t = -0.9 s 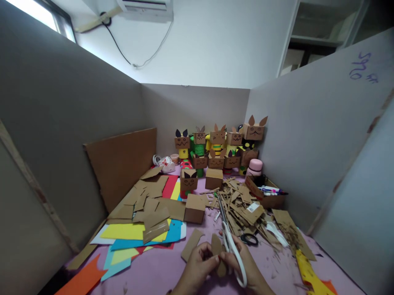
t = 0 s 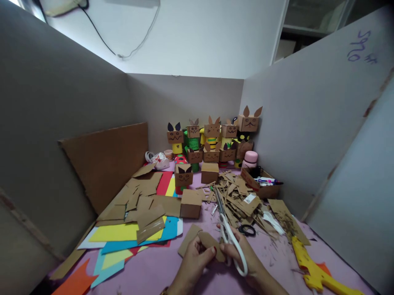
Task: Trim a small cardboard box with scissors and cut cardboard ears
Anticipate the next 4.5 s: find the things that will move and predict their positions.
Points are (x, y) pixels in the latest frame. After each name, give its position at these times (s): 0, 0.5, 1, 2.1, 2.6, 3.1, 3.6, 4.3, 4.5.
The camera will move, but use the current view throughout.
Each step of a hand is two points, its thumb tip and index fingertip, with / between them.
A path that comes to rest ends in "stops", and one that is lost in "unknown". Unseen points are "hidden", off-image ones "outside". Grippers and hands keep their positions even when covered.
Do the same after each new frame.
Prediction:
white-handled scissors: (225, 225) (228, 225) (227, 225) (222, 225) (222, 224) (222, 223) (221, 223) (226, 214) (225, 221)
leaf-shaped cardboard ear: (212, 246) (213, 245) (205, 233) (185, 204) (186, 203) (186, 202) (186, 204) (212, 261) (213, 258)
left hand: (218, 247)/(213, 244) (213, 237)/(214, 246) (209, 234)/(210, 235) (188, 206)/(188, 195) (189, 205)/(189, 197) (188, 202)/(190, 197) (186, 201)/(188, 203) (212, 253)/(212, 263) (210, 247)/(210, 249)
right hand: (218, 246)/(217, 228) (220, 243)/(219, 227) (219, 241)/(218, 225) (214, 243)/(214, 230) (214, 242)/(213, 231) (214, 240)/(213, 229) (214, 242)/(215, 229) (218, 224)/(217, 217) (219, 230)/(216, 224)

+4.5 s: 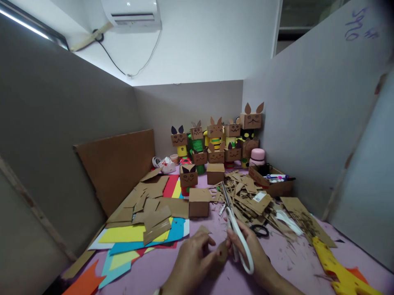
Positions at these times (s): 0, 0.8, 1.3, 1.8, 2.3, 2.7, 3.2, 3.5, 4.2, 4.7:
white-handled scissors: (232, 220) (219, 237) (220, 240) (220, 240) (220, 239) (220, 240) (224, 239) (225, 237) (223, 236) (216, 239)
cardboard strip for a second ear: (201, 234) (195, 227) (204, 236) (205, 236) (206, 235) (206, 237) (205, 237) (204, 237) (194, 228) (201, 240)
left hand: (216, 247)/(217, 250) (201, 225)/(202, 228) (208, 235)/(213, 227) (210, 236)/(213, 225) (211, 237)/(214, 224) (211, 238)/(214, 224) (209, 234)/(213, 236) (206, 231)/(210, 238) (200, 229)/(199, 227) (200, 250)/(207, 243)
right hand: (225, 228)/(223, 224) (219, 261)/(215, 231) (219, 267)/(213, 235) (220, 267)/(214, 234) (221, 266)/(215, 234) (222, 265)/(216, 235) (219, 258)/(214, 241) (221, 254)/(218, 234) (218, 254)/(214, 239) (216, 270)/(207, 245)

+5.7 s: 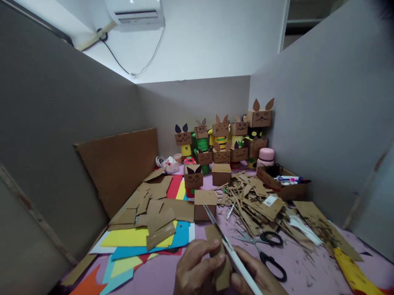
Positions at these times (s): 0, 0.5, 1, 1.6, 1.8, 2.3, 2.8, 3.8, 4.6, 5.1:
white-handled scissors: (228, 248) (232, 245) (239, 232) (237, 235) (240, 233) (244, 228) (255, 221) (241, 230) (250, 221) (248, 228)
leaf-shaped cardboard ear: (227, 272) (227, 272) (227, 272) (227, 272) (227, 272) (230, 270) (233, 269) hidden (239, 256) (236, 259)
cardboard strip for a second ear: (218, 256) (213, 252) (220, 252) (223, 247) (215, 247) (227, 267) (230, 266) (234, 269) (220, 248) (229, 250)
left hand: (222, 272)/(221, 259) (215, 261)/(220, 251) (220, 245)/(222, 248) (225, 248)/(224, 253) (220, 249)/(222, 256) unknown
right hand: (235, 284)/(215, 250) (232, 275)/(223, 254) (230, 265)/(227, 239) (229, 267)/(225, 242) unknown

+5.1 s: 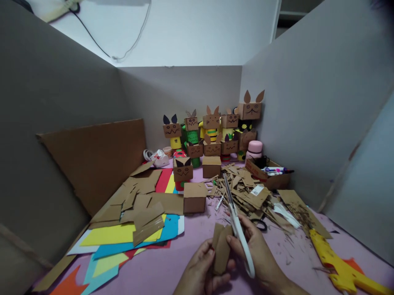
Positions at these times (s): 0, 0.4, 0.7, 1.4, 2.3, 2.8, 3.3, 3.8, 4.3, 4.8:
white-handled scissors: (235, 218) (224, 229) (230, 228) (232, 223) (229, 223) (236, 215) (236, 218) (227, 221) (243, 210) (239, 212)
leaf-shaped cardboard ear: (222, 251) (220, 256) (222, 256) (216, 251) (206, 238) (216, 255) (222, 263) (204, 242) (234, 285) (225, 271)
cardboard strip for a second ear: (217, 241) (216, 249) (219, 251) (213, 248) (203, 239) (214, 254) (221, 263) (202, 244) (233, 285) (223, 271)
left hand: (217, 247)/(221, 241) (221, 252)/(227, 248) (219, 248)/(230, 252) (223, 265)/(224, 246) (218, 251)/(209, 234) (223, 273)/(223, 258) (220, 282)/(228, 265) (218, 256)/(211, 238) outside/(240, 290) (237, 291)/(235, 265)
right hand: (224, 237)/(228, 215) (229, 245)/(222, 220) (223, 241)/(224, 217) (220, 241)/(225, 218) (221, 244)/(222, 224) (225, 231)/(228, 221) (224, 232)/(228, 225) (222, 242)/(219, 227) (231, 224)/(233, 216) (228, 226)/(231, 219)

